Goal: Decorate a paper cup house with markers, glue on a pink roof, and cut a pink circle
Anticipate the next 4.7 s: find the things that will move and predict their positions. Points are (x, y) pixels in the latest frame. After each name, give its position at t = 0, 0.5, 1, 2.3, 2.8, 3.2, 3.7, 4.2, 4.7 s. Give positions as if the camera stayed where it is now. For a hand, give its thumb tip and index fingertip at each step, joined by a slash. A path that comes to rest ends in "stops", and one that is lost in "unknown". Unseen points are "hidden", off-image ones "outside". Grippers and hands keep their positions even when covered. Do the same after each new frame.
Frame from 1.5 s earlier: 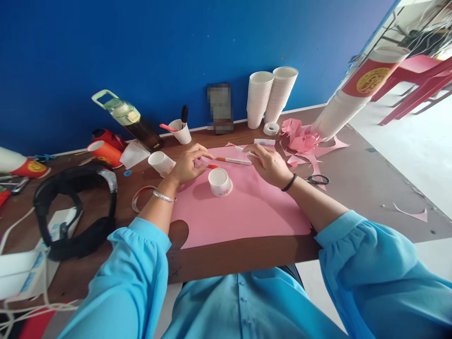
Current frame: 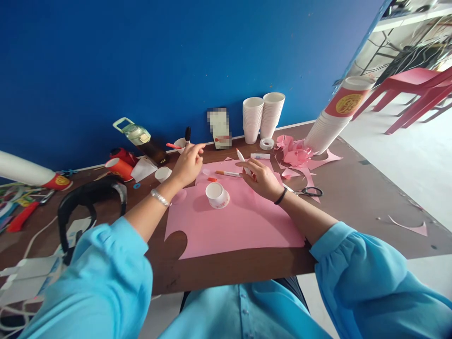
white paper cup with drawn flowers: (217, 195) (218, 194) (215, 185) (223, 188) stops
white marker with red end: (244, 164) (244, 167) (263, 187) (246, 221) stops
left hand: (199, 158)/(206, 147) (222, 204)/(219, 179) (213, 176)/(220, 175) (227, 182)/(227, 179) (227, 181)/(226, 179) (226, 181)/(226, 179) (224, 181)/(226, 178) stops
right hand: (243, 173)/(236, 166) (244, 177)/(233, 163) (244, 184)/(249, 187) (233, 209)/(230, 212) stops

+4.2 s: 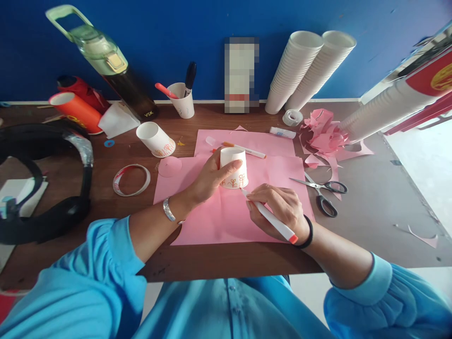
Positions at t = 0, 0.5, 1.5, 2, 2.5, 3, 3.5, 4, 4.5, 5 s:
white paper cup with drawn flowers: (234, 168) (233, 166) (230, 169) (231, 170) (230, 170) (230, 169) (248, 179) (238, 167) stops
white marker with red end: (270, 217) (273, 217) (270, 217) (271, 217) (272, 216) (281, 196) (273, 175) (279, 175) (270, 218) (265, 214)
left hand: (242, 160)/(239, 155) (241, 159)/(239, 155) (232, 164)/(236, 154) (230, 165)/(236, 154) (229, 164)/(235, 153) (227, 163)/(236, 154) (237, 169)/(251, 154) (240, 166)/(242, 156) (240, 164)/(240, 155) (243, 165)/(240, 156)
right hand: (251, 199)/(249, 203) (253, 199)/(250, 204) (249, 200)/(246, 202) (251, 200)/(248, 203) (251, 199)/(249, 201) (261, 188)/(255, 182) (249, 187)/(254, 167) (246, 190)/(264, 156) (250, 202)/(248, 202) (249, 200)/(247, 201)

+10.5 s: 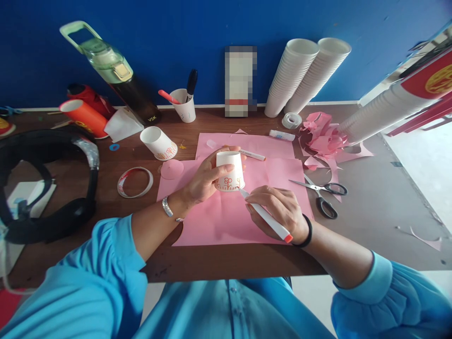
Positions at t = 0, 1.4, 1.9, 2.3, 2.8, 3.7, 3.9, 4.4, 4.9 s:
right hand: (250, 202)/(247, 205) (251, 208)/(246, 200) (248, 210)/(247, 210) (247, 209)/(247, 207) (250, 205)/(250, 205) (252, 206)/(251, 207) (252, 204)/(252, 205) (255, 208)/(255, 209) (251, 207)/(250, 206)

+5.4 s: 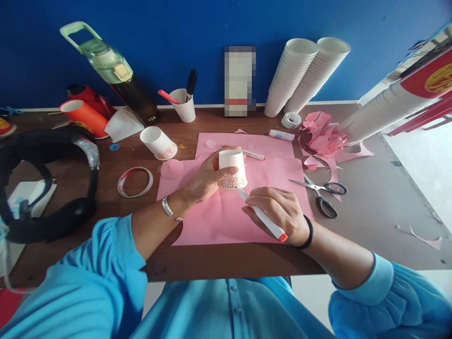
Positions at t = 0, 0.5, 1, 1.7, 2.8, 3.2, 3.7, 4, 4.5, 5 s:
left hand: (239, 168)/(241, 151) (238, 165)/(242, 151) (237, 167)/(241, 153) (236, 168)/(241, 152) (235, 167)/(241, 154) (235, 167)/(241, 154) (236, 168)/(242, 153) (234, 165)/(237, 147) (229, 161)/(240, 150) (230, 162)/(242, 151)

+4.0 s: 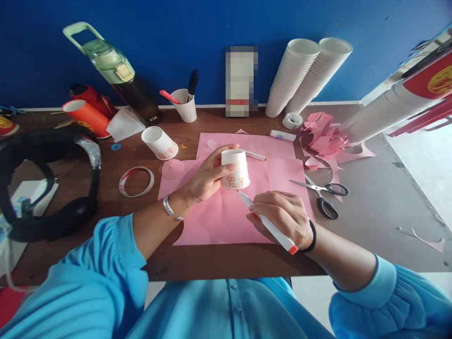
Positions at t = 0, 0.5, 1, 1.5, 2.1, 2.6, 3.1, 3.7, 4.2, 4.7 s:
left hand: (235, 165)/(238, 148) (230, 161)/(241, 150) (231, 162)/(243, 152) (239, 168)/(244, 153) (236, 167)/(243, 153) (235, 166)/(243, 153) (234, 165)/(244, 153) (231, 166)/(241, 153) (229, 157)/(238, 148) (230, 160)/(242, 151)

